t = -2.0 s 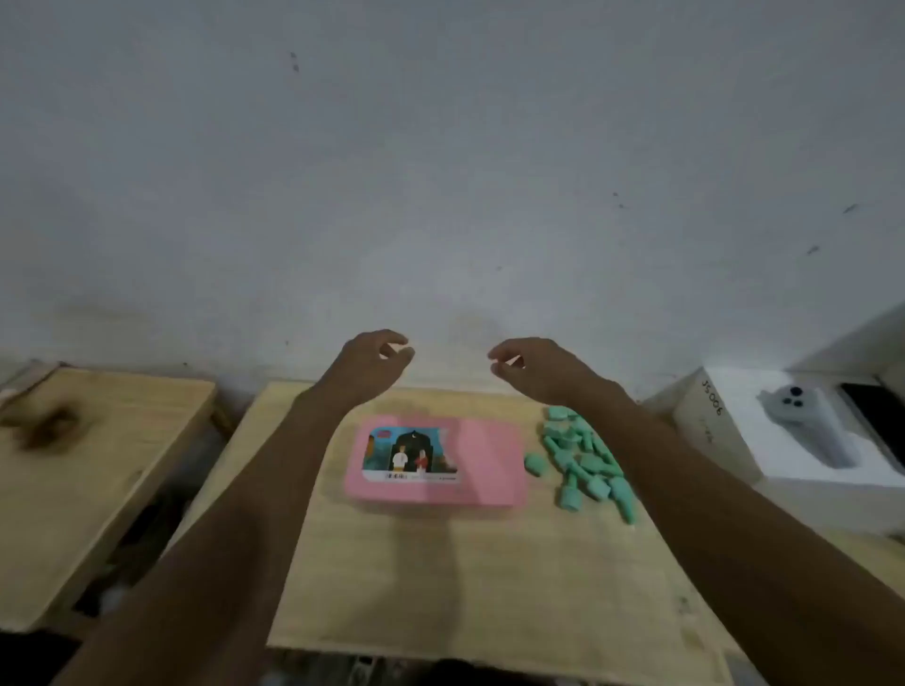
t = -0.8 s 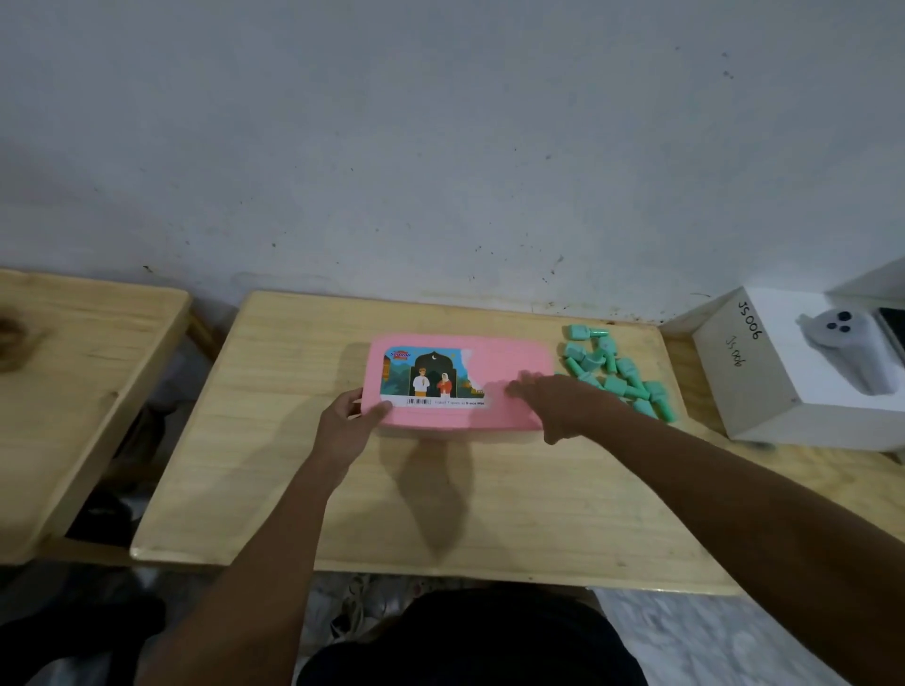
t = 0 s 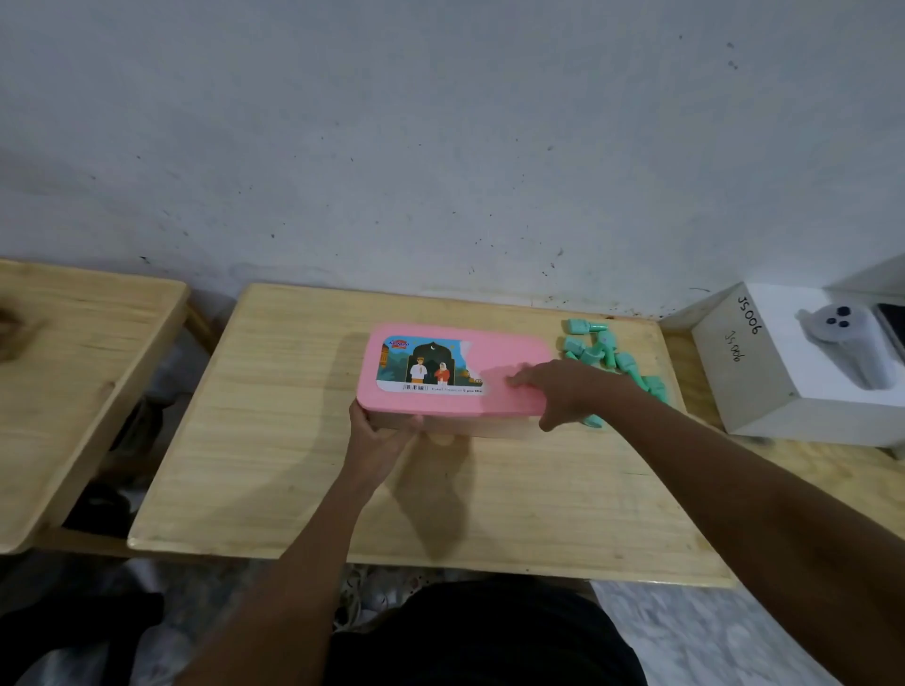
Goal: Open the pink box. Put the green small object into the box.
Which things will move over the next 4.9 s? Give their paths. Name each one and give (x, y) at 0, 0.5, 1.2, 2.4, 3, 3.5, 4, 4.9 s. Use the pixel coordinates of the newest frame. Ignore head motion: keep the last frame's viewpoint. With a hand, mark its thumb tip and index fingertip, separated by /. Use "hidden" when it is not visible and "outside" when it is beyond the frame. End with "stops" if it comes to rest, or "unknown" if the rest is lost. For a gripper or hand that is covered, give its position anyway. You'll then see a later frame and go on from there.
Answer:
pink box lid with picture sticker: (455, 373) (456, 373) (460, 309) (311, 401) stops
small green bottle: (589, 354) (589, 354) (589, 354) (589, 354) (589, 354) (589, 354) (594, 346) (533, 334)
small green bottle: (617, 401) (617, 401) (617, 401) (617, 401) (617, 401) (617, 401) (605, 394) (579, 379)
left hand: (423, 420)/(378, 394) (437, 423)/(374, 390) (414, 401)/(363, 389) (321, 362)/(297, 362) (372, 373)/(367, 372) (556, 350)/(552, 340) (610, 346)/(598, 336) (523, 327)/(532, 323)
right hand: (542, 424)/(505, 373) (541, 414)/(508, 376) (527, 310)/(515, 295) (441, 412)/(437, 412) (545, 398)/(552, 371) (640, 429)/(634, 421) (608, 394)/(609, 385) (593, 365)/(585, 367)

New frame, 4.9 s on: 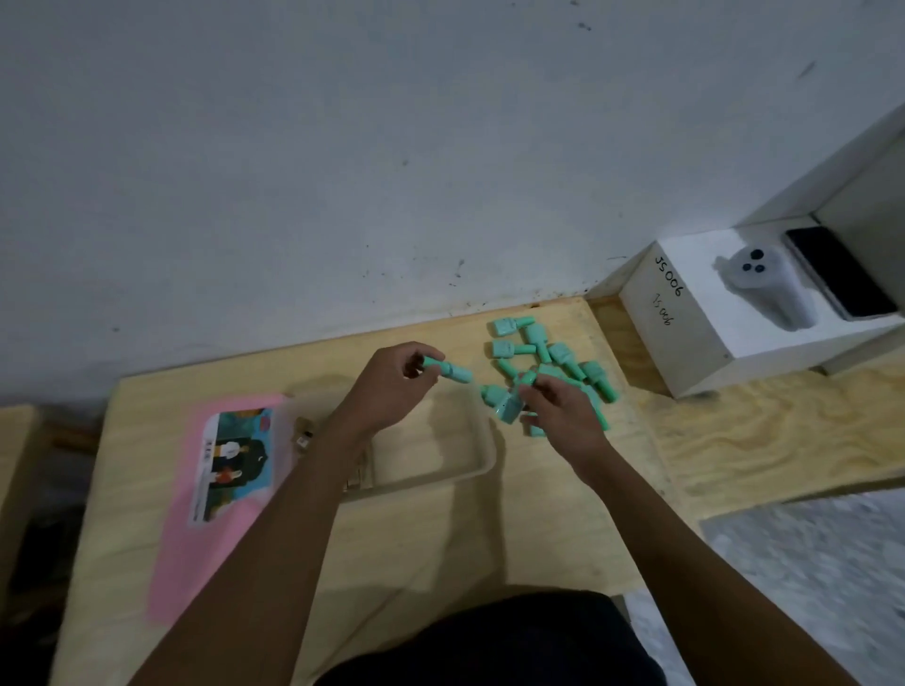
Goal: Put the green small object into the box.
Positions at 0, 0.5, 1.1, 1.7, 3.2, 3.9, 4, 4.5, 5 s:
small green bottle: (450, 371) (412, 394) (425, 418) (425, 392) stops
small green bottle: (512, 405) (460, 392) (468, 391) (454, 395) (456, 388) stops
small green bottle: (536, 429) (536, 429) (536, 429) (536, 429) (536, 429) (539, 396) (547, 407) (462, 398) (425, 408)
small green bottle: (594, 405) (594, 405) (594, 405) (594, 405) (594, 405) (594, 396) (596, 401) (523, 396) (455, 396)
left hand: (435, 369)/(444, 361) (403, 384)/(407, 387) (416, 413)/(423, 412) (429, 395)/(431, 380) (547, 394)/(544, 385) (544, 399)/(537, 410) (550, 392)/(544, 403) (459, 381)/(452, 394) (426, 399)/(416, 407)
right hand: (522, 386)/(515, 389) (465, 380)/(466, 364) (463, 386)/(460, 373) (466, 397)/(463, 383) (606, 435)/(606, 427) (607, 406)/(605, 399) (617, 394)/(608, 401) (538, 383)/(533, 392) (461, 397)/(467, 396)

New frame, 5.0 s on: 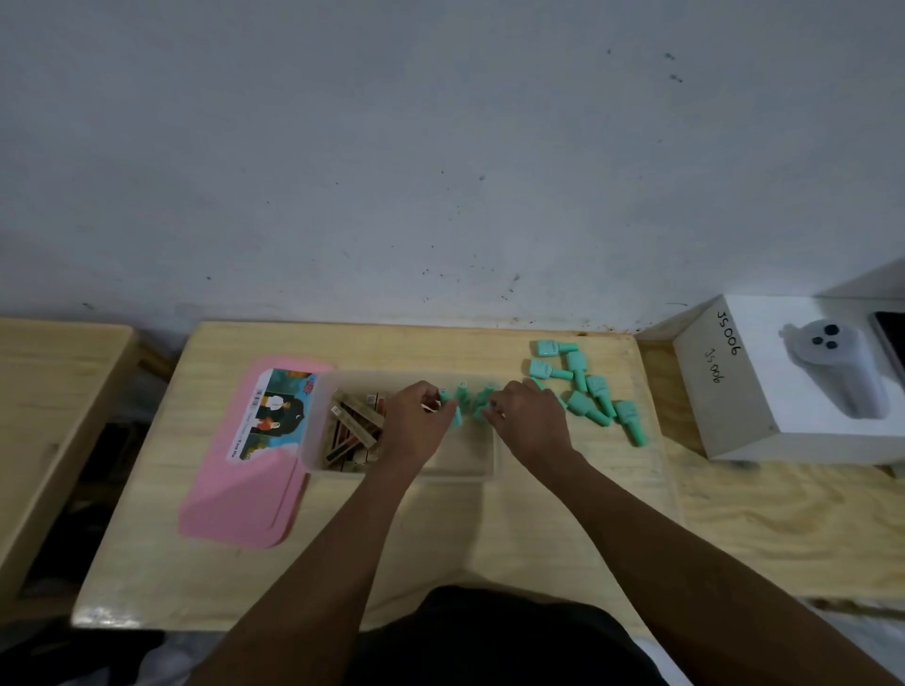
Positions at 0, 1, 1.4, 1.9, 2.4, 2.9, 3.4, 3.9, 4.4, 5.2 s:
small green bottle: (549, 397) (549, 397) (549, 397) (549, 397) (552, 407) (572, 379) (469, 386) (456, 417) (460, 409) (463, 413)
small green bottle: (629, 420) (629, 420) (629, 420) (629, 420) (629, 418) (636, 398) (526, 408) (484, 419) stops
left hand: (455, 398)/(444, 403) (467, 406)/(459, 401) (472, 397)/(454, 385) (553, 385)/(539, 375) (548, 378)/(532, 384) (572, 362)/(565, 365) (468, 370)/(466, 375) (461, 410)/(451, 409) (465, 412)/(456, 415) (470, 418)/(458, 410)
right hand: (489, 405)/(495, 405) (490, 410)/(497, 399) (545, 417)/(551, 406) (631, 438)/(645, 430) (637, 433)/(641, 432) (661, 398)/(659, 396) (540, 403)/(542, 387) (492, 421)/(491, 407) stops

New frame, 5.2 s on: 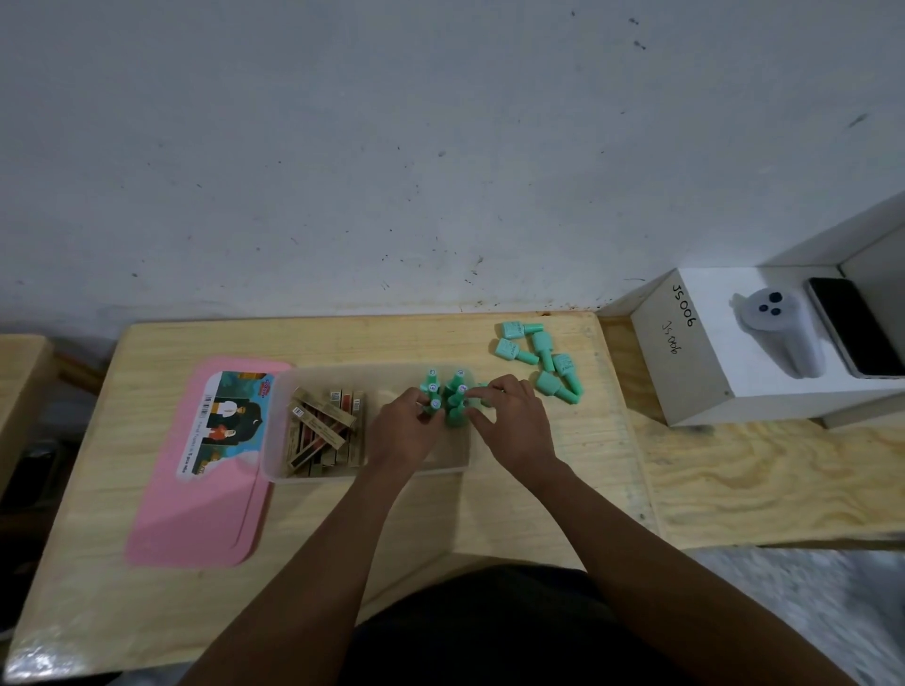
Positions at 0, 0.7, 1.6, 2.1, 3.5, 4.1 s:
small green bottle: (513, 351) (513, 351) (522, 331) (450, 370) (436, 423) (433, 410)
small green bottle: (554, 386) (554, 386) (559, 371) (495, 378) (457, 421) (456, 419)
left hand: (442, 408)/(428, 400) (531, 363)/(527, 344) (531, 333)/(527, 337) (463, 354)/(453, 357) (438, 435)/(442, 421) (439, 402)/(436, 393)
right hand: (468, 408)/(468, 391) (578, 414)/(577, 393) (586, 365)/(573, 376) (520, 363)/(515, 373) (465, 421)/(470, 414) (466, 401)/(464, 397)

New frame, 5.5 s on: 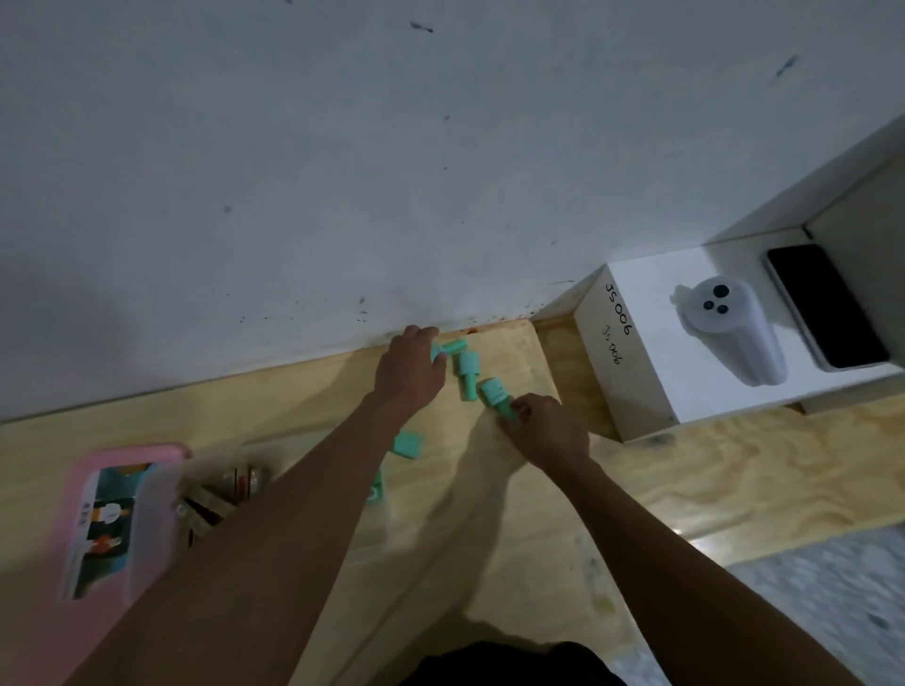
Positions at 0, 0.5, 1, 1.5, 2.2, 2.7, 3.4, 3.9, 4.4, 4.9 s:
small green bottle: (444, 349) (448, 351) (400, 374) (324, 482) (336, 520) (343, 513) (344, 521) stops
small green bottle: (498, 397) (495, 394) (465, 401) (393, 483) (368, 510) (368, 513) (368, 504) stops
left hand: (443, 351)/(433, 329) (451, 361)/(441, 346) (402, 368)/(398, 358) (323, 492)/(311, 492) (340, 545)/(340, 542) (344, 536)/(346, 518) (345, 498)/(339, 507) (338, 495)/(327, 496) (411, 440)/(399, 420) (390, 427)/(396, 426)
right hand: (500, 412)/(513, 400) (507, 397)/(510, 392) (491, 394)/(484, 385) (379, 497)/(376, 476) (367, 506)/(367, 495) (366, 514)/(360, 494) (369, 489)/(371, 480) (393, 485)/(390, 478) (501, 427)/(503, 428) (472, 382)/(483, 377)

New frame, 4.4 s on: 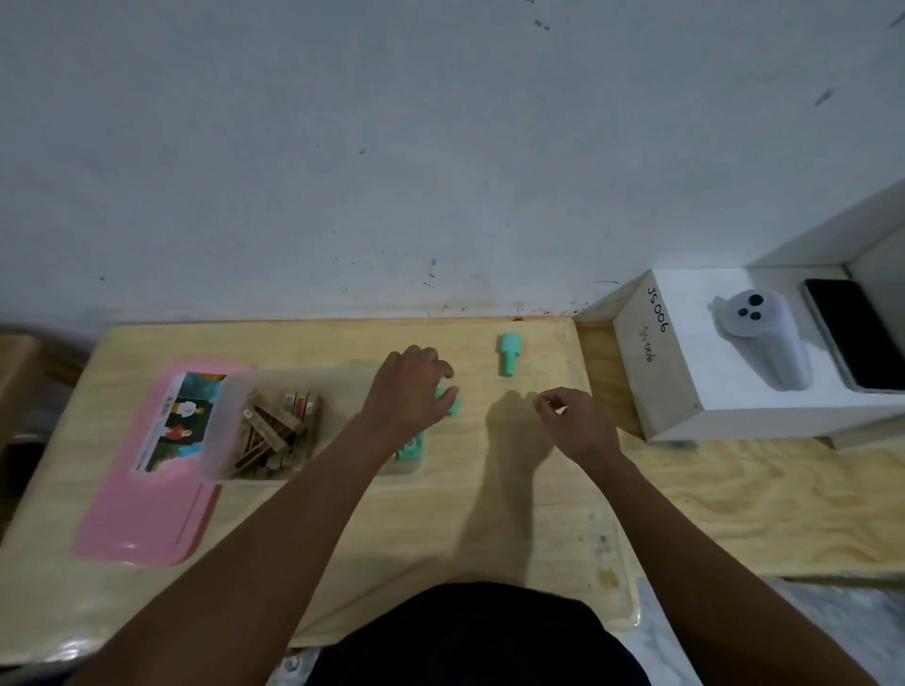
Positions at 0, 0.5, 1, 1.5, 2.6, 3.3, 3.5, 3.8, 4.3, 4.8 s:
small green bottle: (450, 402) (453, 407) (470, 390) (464, 346) (357, 447) (368, 448) (372, 450) (377, 455) (379, 459) (380, 465)
small green bottle: (509, 349) (511, 347) (516, 346) (520, 360) (403, 460) (404, 455) (403, 455) (404, 453) (400, 456) (398, 458)
left hand: (457, 382)/(448, 367) (436, 381)/(440, 383) (451, 380)/(451, 379) (452, 335)/(444, 347) (361, 429)/(356, 431) (365, 454)/(369, 455) (370, 458)/(370, 456) (383, 464)/(375, 462) (386, 460)/(376, 464) (390, 440)/(387, 435)
right hand: (536, 396)/(536, 400) (514, 357)/(523, 358) (517, 357)/(525, 365) (538, 369)/(526, 379) (405, 445)/(417, 445) (412, 450)/(427, 443) (409, 451)/(429, 438) (415, 452)/(428, 441) (407, 450)/(419, 439) (409, 445)/(412, 436)

